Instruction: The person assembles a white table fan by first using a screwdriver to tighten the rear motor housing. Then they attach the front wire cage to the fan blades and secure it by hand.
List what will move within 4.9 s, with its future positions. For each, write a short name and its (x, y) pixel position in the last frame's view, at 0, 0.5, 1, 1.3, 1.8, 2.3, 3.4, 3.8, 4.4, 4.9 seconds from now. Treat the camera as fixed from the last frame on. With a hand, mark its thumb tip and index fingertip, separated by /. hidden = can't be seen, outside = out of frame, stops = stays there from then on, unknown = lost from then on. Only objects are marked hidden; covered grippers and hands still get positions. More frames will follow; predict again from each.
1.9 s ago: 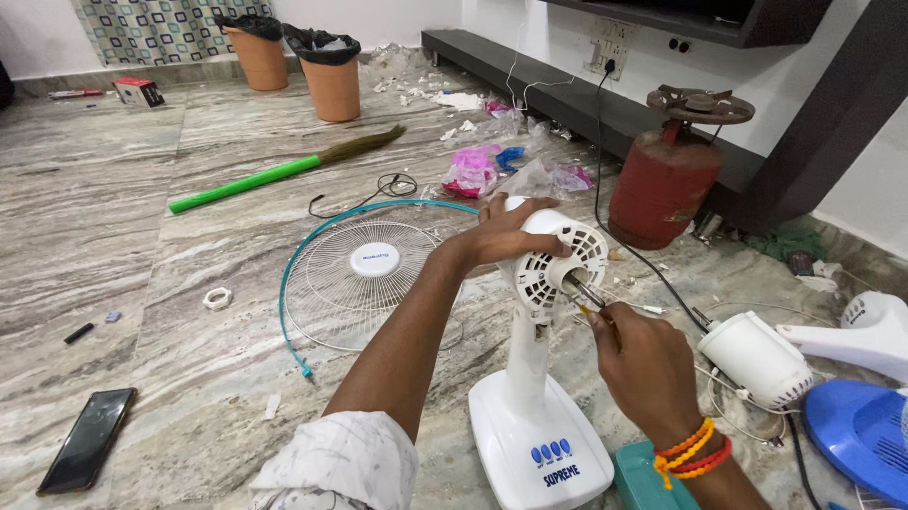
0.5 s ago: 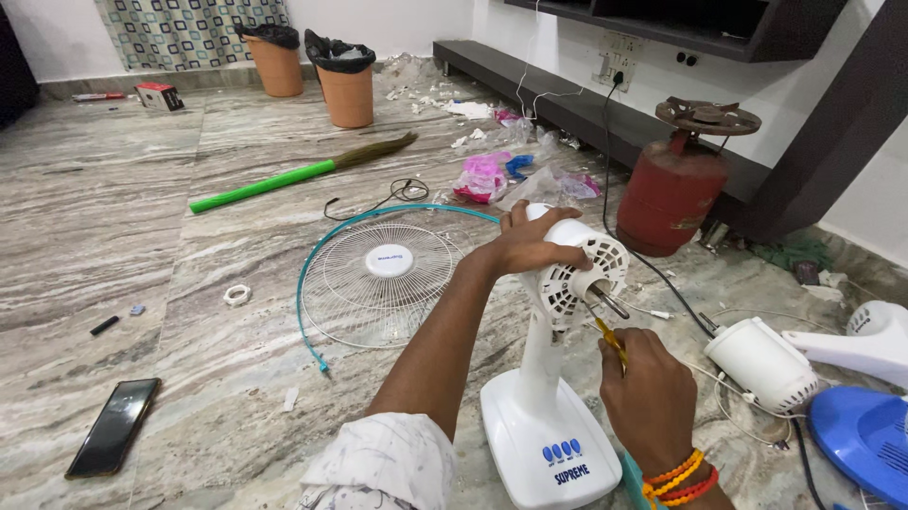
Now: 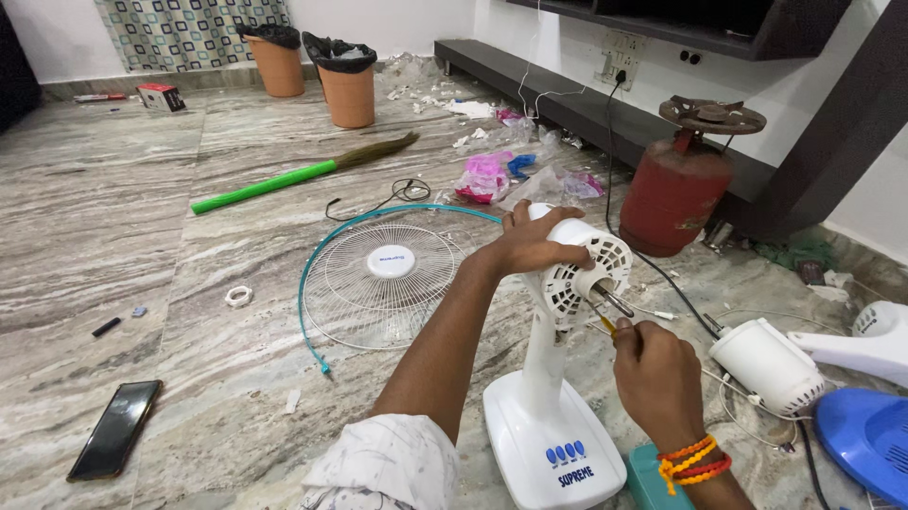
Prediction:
yellow-handled screwdriver: (606, 323) (613, 327) (615, 331) (608, 325) (614, 331) (624, 338) (615, 337) (614, 332) stops
right hand: (620, 323)/(628, 351) (617, 335)/(629, 345) (614, 342)/(625, 341) (616, 332)/(624, 354) (614, 343)/(623, 344) (614, 335)/(642, 339) (612, 348)/(625, 355) (612, 341)/(626, 354) (623, 331)/(613, 365) (613, 339)/(622, 342)

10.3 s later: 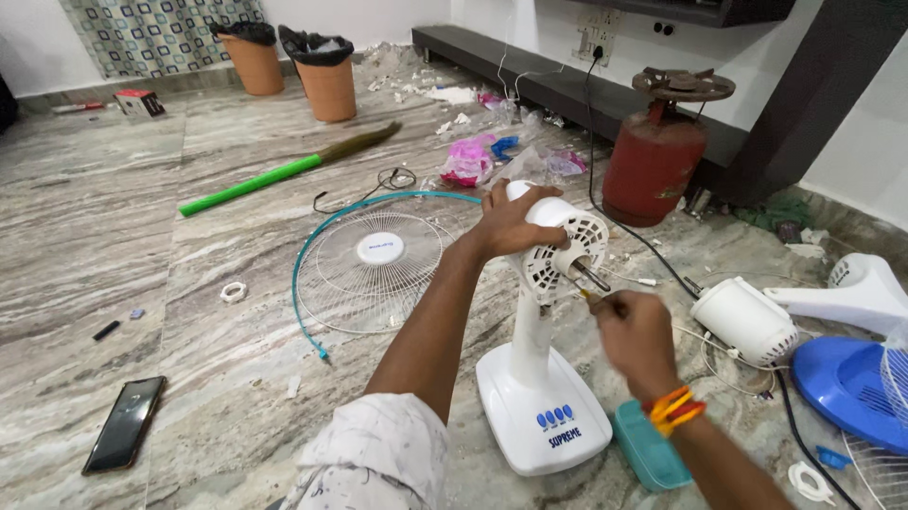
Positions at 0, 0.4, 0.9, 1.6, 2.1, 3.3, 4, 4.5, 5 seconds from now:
yellow-handled screwdriver: (589, 296) (593, 301) (587, 303) (586, 304) (588, 304) (637, 275) (646, 280) (672, 345) (665, 419)
left hand: (561, 250)/(556, 197) (564, 251)/(557, 196) (560, 253)/(555, 199) (564, 253)/(557, 199) (564, 253)/(556, 197) (570, 276)/(572, 210) (575, 278)/(575, 211) (576, 280)/(572, 211) (549, 429)/(536, 427)
right hand: (592, 299)/(596, 316) (592, 309)/(603, 309) (592, 307)/(596, 314) (586, 309)/(596, 324) (597, 305)/(586, 323) (602, 286)/(598, 281) (612, 286)/(607, 287) (650, 362)/(642, 364) (652, 426)/(664, 447)

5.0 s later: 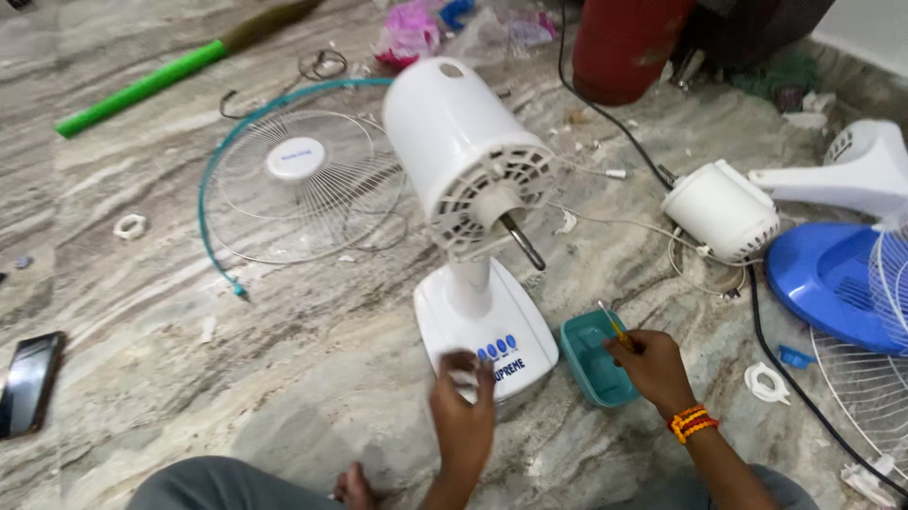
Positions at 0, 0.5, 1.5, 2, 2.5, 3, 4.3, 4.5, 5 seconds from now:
yellow-handled screwdriver: (621, 333) (645, 326) (652, 311) (693, 318) (673, 320) (607, 316) (614, 312) (612, 310) (651, 299)
teal plastic container: (599, 360) (608, 352) (624, 350) (623, 360) (599, 300) (582, 249) (655, 323) stops
left hand: (488, 363)/(476, 360) (605, 388)/(574, 367) (596, 409)/(580, 374) (599, 391)/(575, 378) (571, 334)/(563, 319) (553, 270)/(549, 266) (622, 366)/(611, 346) (602, 349)/(599, 335) (557, 330)/(563, 322)
right hand: (607, 342)/(618, 361) (626, 336)/(622, 340) (632, 316)/(628, 318) (667, 312)/(671, 335) (648, 313)/(650, 321) (594, 313)/(590, 326) (618, 327)/(619, 329) (616, 328)/(620, 332) (638, 310)/(647, 313)

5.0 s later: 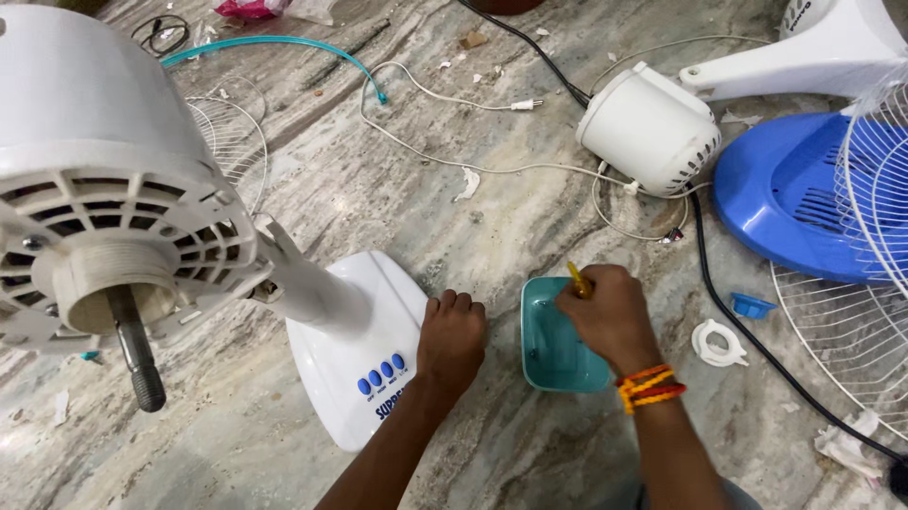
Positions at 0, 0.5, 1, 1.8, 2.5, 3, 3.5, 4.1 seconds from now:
yellow-handled screwdriver: (577, 279) (610, 277) (616, 256) (542, 332) (284, 217) (271, 221) (285, 222) (370, 227)
white table fan: (277, 280) (277, 280) (277, 280) (277, 280) (264, 287) (267, 288) (268, 289) (260, 292)
left hand: (468, 334)/(474, 322) (558, 322)/(555, 316) (491, 350)/(496, 340) (114, 408)/(141, 376) (115, 59)/(105, 18) (142, 83)/(110, 12) (141, 86)/(116, 21) (128, 88)/(101, 14)
right hand: (561, 297)/(575, 297) (587, 291)/(590, 291) (590, 273)/(589, 270) (513, 334)/(516, 319) (224, 240)/(237, 222) (222, 224)/(230, 201) (216, 224)/(231, 197) (322, 225)/(323, 215)

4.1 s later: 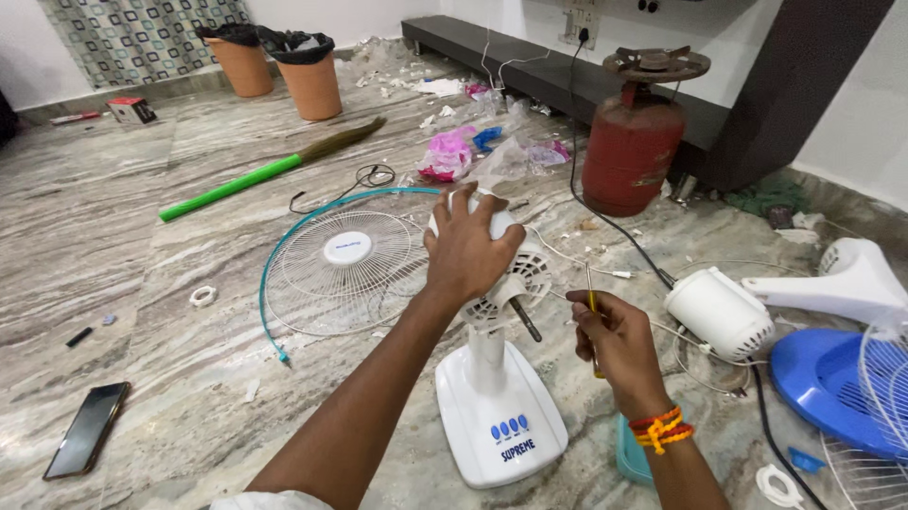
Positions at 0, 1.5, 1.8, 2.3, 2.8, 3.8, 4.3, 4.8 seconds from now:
yellow-handled screwdriver: (593, 312) (570, 288) (567, 282) (572, 291) (568, 287) (574, 267) (576, 271) (586, 282)
right hand: (573, 305)/(563, 302) (535, 289)/(540, 302) (535, 290)/(533, 290) (538, 287)/(546, 295) (538, 289)/(536, 294) (538, 276)/(548, 289) (543, 282)/(544, 289) (542, 288)/(541, 287)

